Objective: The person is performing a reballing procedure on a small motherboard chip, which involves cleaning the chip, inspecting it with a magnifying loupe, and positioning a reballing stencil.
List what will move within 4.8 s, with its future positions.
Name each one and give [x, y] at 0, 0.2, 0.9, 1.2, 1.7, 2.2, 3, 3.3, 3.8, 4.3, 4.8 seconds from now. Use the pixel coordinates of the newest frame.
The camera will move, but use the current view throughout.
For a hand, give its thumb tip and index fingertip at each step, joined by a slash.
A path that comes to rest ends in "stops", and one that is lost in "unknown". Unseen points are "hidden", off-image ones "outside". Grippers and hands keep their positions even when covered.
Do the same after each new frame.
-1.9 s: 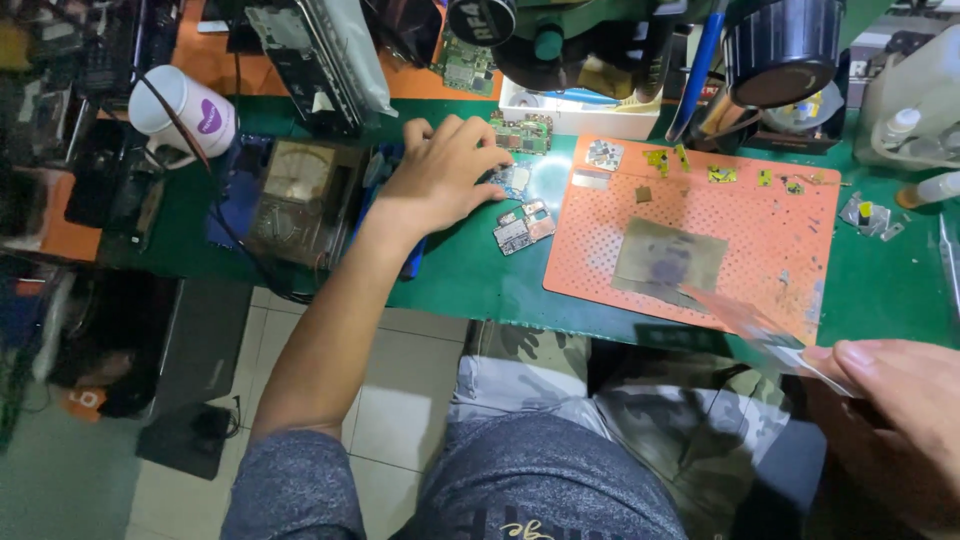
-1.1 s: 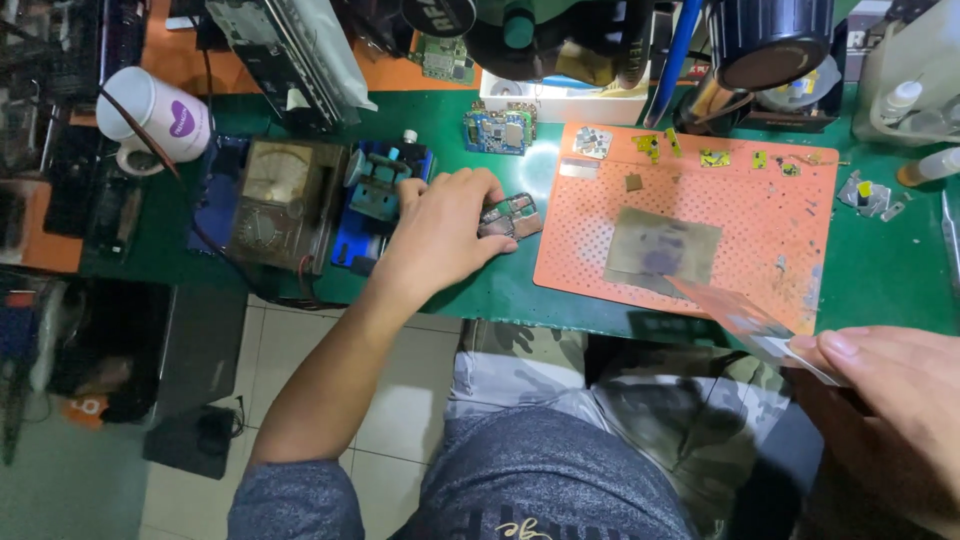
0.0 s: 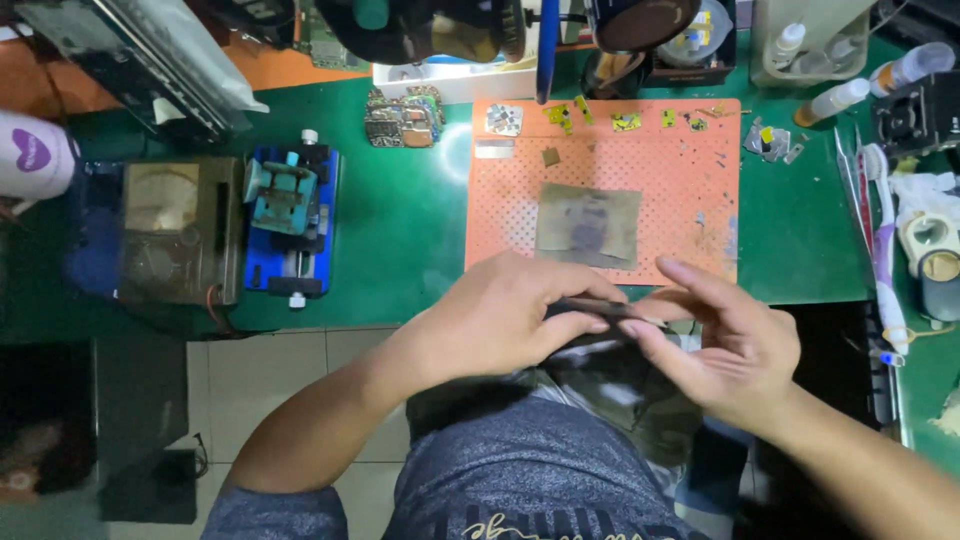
metal reballing stencil: [600, 312] [548, 299] [496, 267] [553, 219] [579, 208] [594, 211] [621, 218] stops
red and silver tweezers: [858, 202] [858, 202] [858, 202] [858, 202] [858, 202] [858, 202] [859, 190] [852, 200] outside outside outside
small white solder paste jar: [912, 69] [912, 69] [912, 69] [912, 69] [912, 69] [912, 69] [912, 69] [912, 69] [953, 58] outside [836, 245]
left hand: [602, 323]/[616, 303] [549, 302]/[552, 296] [513, 277]/[530, 226] [567, 231]/[586, 179] [577, 249]/[590, 185] [632, 229]/[630, 198] [681, 178]/[683, 193] [793, 173]/[760, 190] [947, 26]/[958, 34] outside [826, 262]/[886, 221]
right hand: [630, 328]/[665, 256] [614, 339]/[645, 250] [564, 342]/[572, 329] [602, 361]/[605, 349] [648, 335]/[650, 305] [850, 246]/[873, 242] [859, 246]/[879, 261] [839, 241]/[872, 248] outside [923, 255]/[935, 245] outside

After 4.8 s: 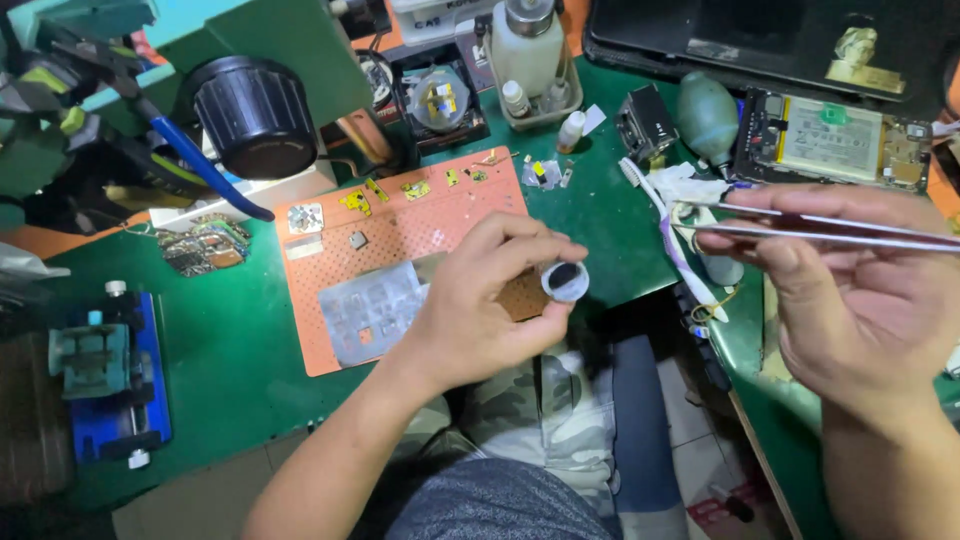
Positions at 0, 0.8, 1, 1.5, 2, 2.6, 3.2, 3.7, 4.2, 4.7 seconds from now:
red and silver tweezers: [825, 226] [681, 394] [681, 394] [679, 399] [710, 403] [701, 415] [719, 424] [713, 428] [697, 437] [691, 434]
small white solder paste jar: [564, 280] [568, 340] [572, 343] [570, 345] [570, 347] [570, 348] [569, 347] [571, 351] stops
left hand: [562, 298]/[582, 255] [571, 348]/[575, 312] [571, 352]/[577, 315] [572, 354]/[576, 316] [577, 355]/[577, 318] stops
right hand: [768, 248]/[769, 204] [603, 371]/[593, 346] [604, 369]/[594, 346] [601, 373]/[593, 348] [615, 382]/[607, 355] [610, 386]/[607, 357] [615, 385]/[612, 363] [607, 388]/[607, 362] [603, 388]/[601, 367] [599, 384]/[605, 366]

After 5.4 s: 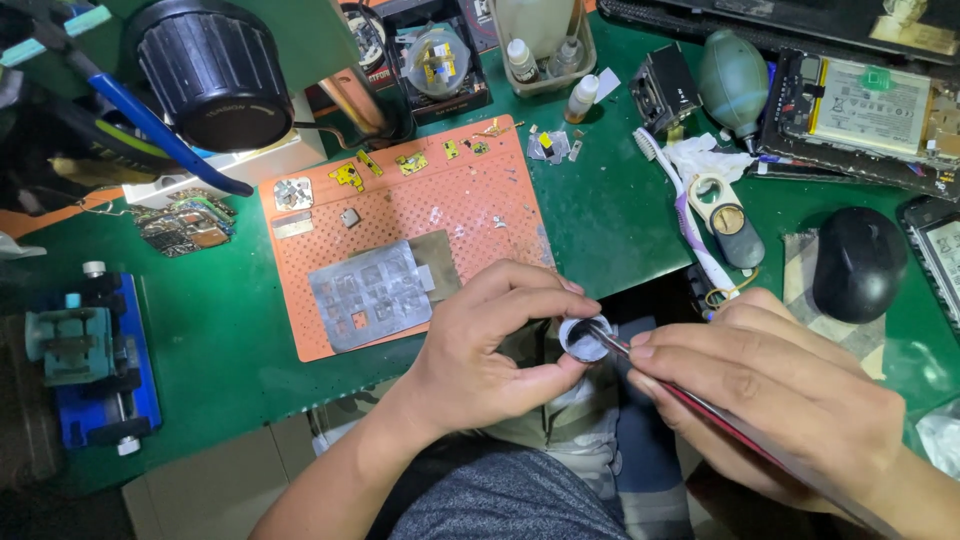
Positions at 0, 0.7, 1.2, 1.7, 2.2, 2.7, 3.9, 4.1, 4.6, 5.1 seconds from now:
red and silver tweezers: [742, 435] [731, 404] [723, 417] [756, 397] [777, 388] [710, 455] [863, 255] [921, 196] [687, 295] [512, 342]
small white solder paste jar: [585, 336] [586, 331] [587, 332] [586, 335] [581, 337] [583, 336] [616, 225] [632, 190] [624, 201] [624, 201]
left hand: [593, 346]/[592, 309] [585, 341]/[594, 302] [587, 343]/[593, 303] [596, 349]/[596, 304] [586, 347]/[589, 309] [582, 347]/[582, 322] [609, 253]/[621, 209] [616, 210]/[622, 183] [343, 287]/[351, 275] [373, 301]/[387, 284]
right hand: [632, 377]/[634, 355] [634, 376]/[627, 340] [630, 376]/[622, 343] [649, 380]/[634, 346] [676, 385]/[672, 352] [628, 406]/[624, 386] [862, 282]/[885, 255] [889, 198]/[891, 189] [700, 303]/[700, 311] [481, 328]/[489, 323]

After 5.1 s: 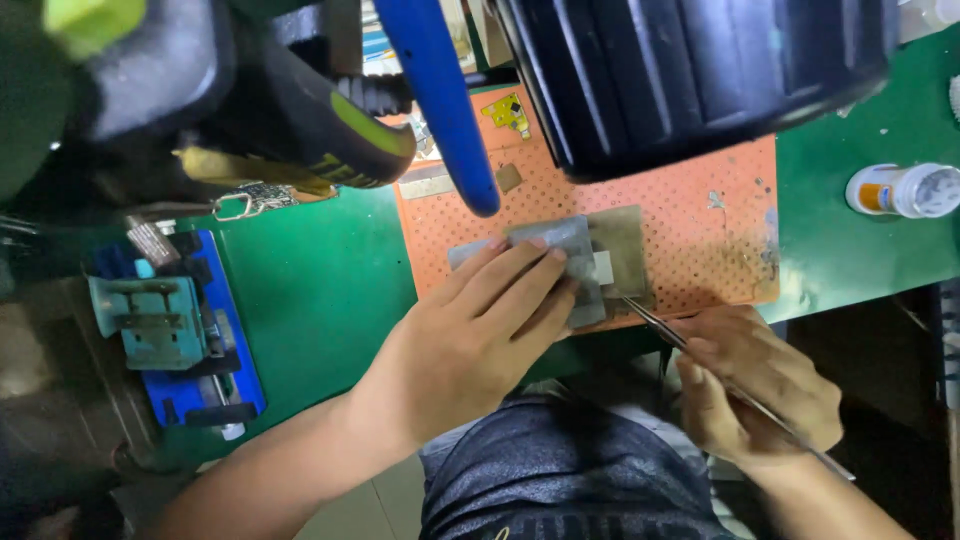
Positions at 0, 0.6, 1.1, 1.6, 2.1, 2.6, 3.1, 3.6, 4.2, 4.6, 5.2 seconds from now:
red and silver tweezers: [738, 390] [650, 377] [641, 371] [657, 375] [656, 373] [672, 386] [674, 381] [647, 366] [636, 358] [643, 361] [698, 379]
left hand: [555, 320]/[567, 294] [535, 308]/[560, 283] [570, 337]/[568, 278] [577, 363]/[567, 274] [585, 368]/[577, 271] [576, 359]/[564, 269] [568, 361]/[555, 279] [570, 369]/[551, 281] [571, 364]/[559, 283] [572, 359]/[569, 276] [580, 371]/[575, 283]
right hand: [689, 362]/[692, 352] [616, 340]/[622, 340] [614, 339]/[612, 340] [625, 348]/[633, 345] [621, 349]/[629, 346] [637, 361]/[649, 348] [642, 363]/[655, 351] [620, 380]/[638, 355] [621, 384]/[618, 352] [622, 376]/[623, 358] [663, 372]/[675, 360]

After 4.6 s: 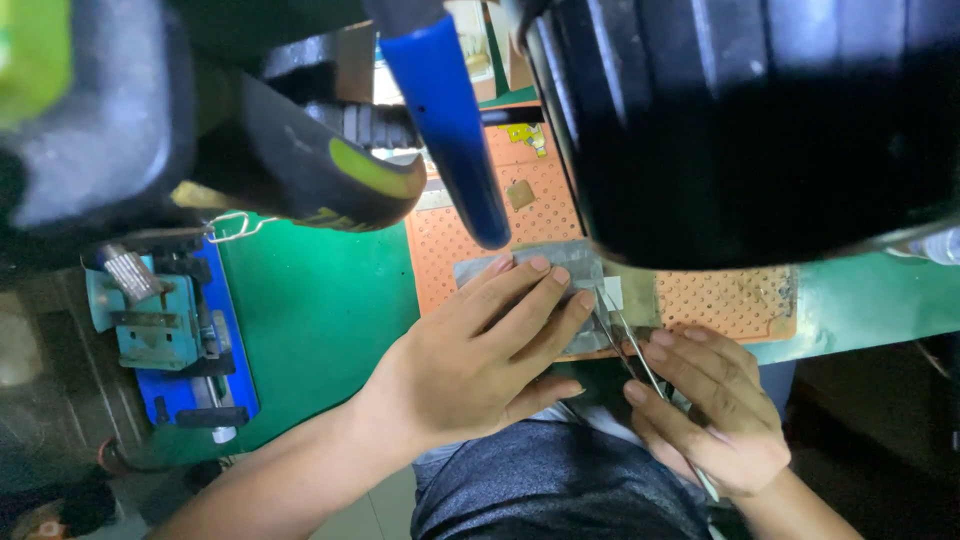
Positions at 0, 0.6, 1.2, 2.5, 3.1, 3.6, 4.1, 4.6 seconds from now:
red and silver tweezers: [655, 391] [711, 414] [716, 419] [732, 431] [686, 416] [655, 388] [765, 468] outside
left hand: [583, 387]/[586, 301] [591, 400]/[591, 309] [592, 392]/[590, 300] [582, 400]/[577, 303] [591, 427]/[577, 313] [592, 413]/[589, 308] [590, 414]/[593, 317] [572, 416]/[564, 354]
right hand: [632, 405]/[635, 387] [674, 403]/[689, 393] [686, 430]/[702, 402] [720, 460]/[731, 420] [676, 430]/[690, 405] [640, 401]/[638, 386] [769, 514]/[769, 460] outside

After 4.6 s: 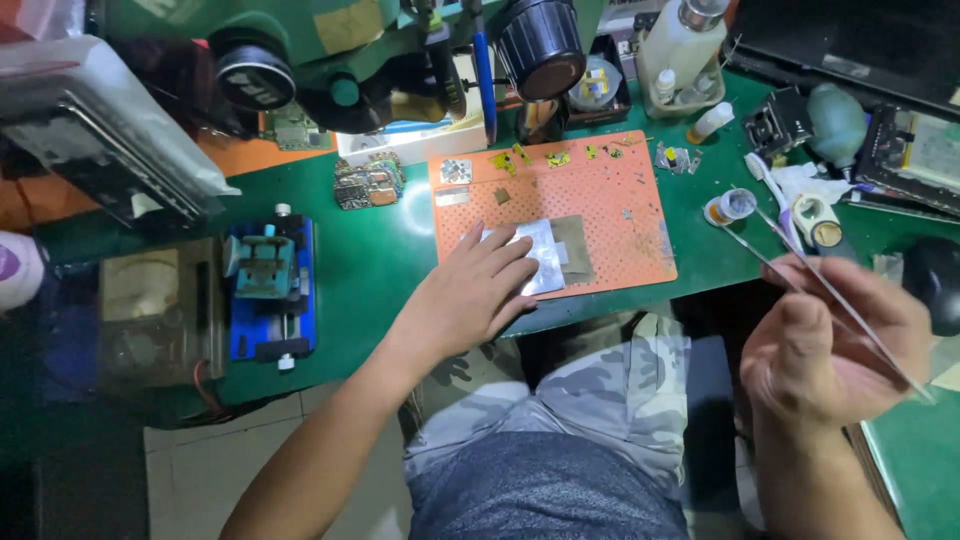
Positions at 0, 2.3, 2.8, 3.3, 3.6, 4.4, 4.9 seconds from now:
red and silver tweezers: [828, 305] [634, 249] [630, 247] [658, 255] [650, 251] [641, 255] [639, 252]
teal hot air gun: hidden hidden hidden [380, 265] [448, 171] [461, 169] [467, 177]
right hand: [802, 300]/[846, 270] [619, 249]/[611, 255] [614, 249]/[607, 251] [638, 256]/[634, 257] [639, 253]/[627, 248] [620, 255]/[616, 250] [615, 251]/[610, 249]

